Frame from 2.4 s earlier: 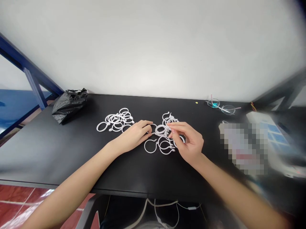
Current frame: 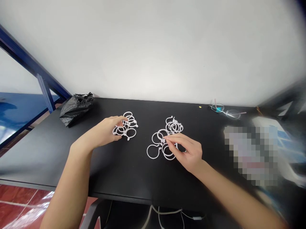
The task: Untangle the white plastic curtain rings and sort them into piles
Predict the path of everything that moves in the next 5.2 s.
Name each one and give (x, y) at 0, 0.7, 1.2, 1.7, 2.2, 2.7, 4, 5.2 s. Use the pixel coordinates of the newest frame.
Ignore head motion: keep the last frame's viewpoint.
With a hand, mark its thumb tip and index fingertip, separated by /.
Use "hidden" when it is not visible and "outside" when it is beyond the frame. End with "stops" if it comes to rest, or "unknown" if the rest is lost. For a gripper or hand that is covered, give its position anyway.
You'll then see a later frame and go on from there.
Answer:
white plastic curtain ring: (118, 132) (117, 139) stops
white plastic curtain ring: (157, 138) (157, 138) (157, 138) (158, 137) (158, 135) (157, 137) (156, 136) (116, 123)
left hand: (121, 135)/(128, 121) (127, 131)/(132, 121) (153, 144)/(159, 141) (159, 143)/(159, 135) (160, 141)/(161, 128) (161, 143)/(160, 131) (159, 141)/(160, 129) (124, 125)/(126, 116)
right hand: (170, 142)/(165, 141) (178, 131)/(174, 128) (176, 131)/(171, 131) (172, 135)/(169, 132) (169, 140)/(164, 137) (170, 140)/(166, 140) stops

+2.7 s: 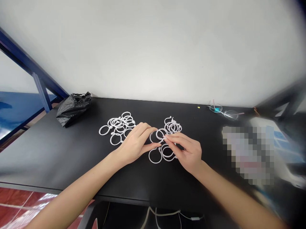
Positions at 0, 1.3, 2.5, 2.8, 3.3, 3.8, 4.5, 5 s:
white plastic curtain ring: (156, 137) (155, 137) (114, 123) hidden hidden hidden hidden hidden
white plastic curtain ring: (155, 156) (155, 156) (155, 156) (155, 156) (152, 151) (154, 144) (154, 142) (153, 139)
left hand: (160, 144)/(159, 132) (157, 142)/(159, 129) (122, 125)/(124, 116) (145, 139)/(151, 134) (154, 144)/(153, 147) (152, 140)/(161, 139) (157, 148)/(161, 134) (159, 148)/(160, 134)

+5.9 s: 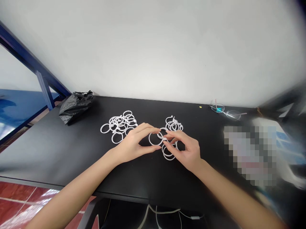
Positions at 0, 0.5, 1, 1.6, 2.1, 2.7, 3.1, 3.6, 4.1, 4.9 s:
white plastic curtain ring: (155, 139) (138, 125) (118, 125) hidden hidden hidden hidden hidden hidden hidden
white plastic curtain ring: (162, 133) (162, 133) (162, 133) (164, 133) (161, 138) (154, 135) (160, 134) (160, 134) (156, 135) (156, 136)
left hand: (159, 147)/(161, 133) (141, 132)/(143, 122) (122, 130)/(125, 120) (159, 140)/(164, 134) (160, 144)/(160, 146) (162, 135)/(158, 139) (159, 131)/(162, 136) (162, 142)/(165, 137) (162, 141)/(160, 129) (163, 143)/(161, 128)
right hand: (167, 142)/(166, 133) (168, 140)/(169, 128) (171, 139)/(171, 129) (178, 135)/(177, 128) (177, 135)/(175, 129) (176, 135)/(173, 130) (170, 140)/(168, 132) (169, 139)/(166, 137) (170, 140)/(164, 137) (174, 137)/(168, 134)

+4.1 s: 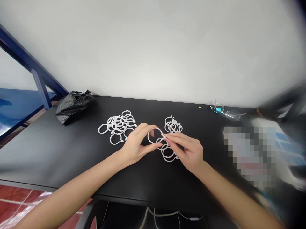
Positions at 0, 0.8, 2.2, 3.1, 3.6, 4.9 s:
white plastic curtain ring: (155, 136) (155, 137) (118, 125) hidden hidden hidden
white plastic curtain ring: hidden hidden (170, 127) (169, 128) (167, 129) (155, 138)
left hand: (161, 142)/(159, 130) (163, 144)/(160, 128) (129, 127)/(127, 123) (153, 143)/(157, 142) (155, 148)/(159, 147) (160, 145)/(155, 134)
right hand: (170, 141)/(163, 139) (174, 138)/(168, 135) (174, 139)/(168, 138) (173, 131)/(170, 127) (173, 132)/(172, 134) (168, 141)/(164, 140)

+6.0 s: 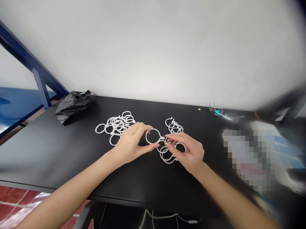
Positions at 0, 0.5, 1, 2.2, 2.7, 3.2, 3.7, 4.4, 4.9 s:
white plastic curtain ring: (153, 136) (155, 138) (156, 139) (121, 124) hidden hidden hidden hidden hidden
white plastic curtain ring: hidden hidden (177, 130) (177, 130) (177, 130) (178, 129) (181, 131) (169, 139) (158, 137)
left hand: (158, 143)/(153, 131) (159, 146)/(154, 133) (161, 150)/(157, 132) (133, 131)/(130, 119) (155, 148)/(156, 146) (154, 148)/(156, 146) (158, 153)/(162, 149) (164, 155)/(166, 134) (156, 144)/(156, 139)
right hand: (168, 143)/(167, 138) (167, 144)/(164, 141) (168, 144)/(163, 144) (175, 138)/(171, 137) (174, 132)/(172, 130) (178, 130)/(175, 130) (182, 127)/(183, 126) (174, 133)/(172, 134) (169, 142)/(165, 139)

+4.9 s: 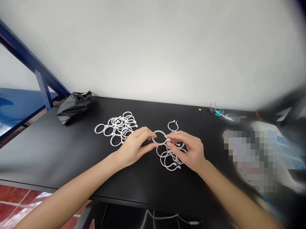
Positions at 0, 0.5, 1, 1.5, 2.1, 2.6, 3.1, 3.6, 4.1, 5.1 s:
white plastic curtain ring: (159, 137) (153, 144) (153, 144) (152, 142) (136, 125) (134, 128) stops
white plastic curtain ring: (173, 126) (173, 126) (173, 126) (173, 126) (173, 126) (173, 126) (173, 126) (175, 125) (180, 126) (160, 133)
left hand: (157, 145)/(157, 140) (161, 153)/(161, 138) (159, 150)/(160, 142) (157, 148)/(158, 136) (141, 126)/(140, 121) (138, 126)/(140, 122) (155, 146)/(156, 147) (156, 148)/(161, 148) (159, 155)/(161, 152) (159, 136)/(160, 142)
right hand: (170, 142)/(166, 139) (165, 146)/(161, 145) (166, 148)/(162, 150) (166, 148)/(165, 142) (170, 141)/(168, 141) (179, 131)/(175, 129) (174, 132)/(172, 127) (181, 131)/(175, 125) (184, 130)/(179, 129) (166, 146)/(162, 150)

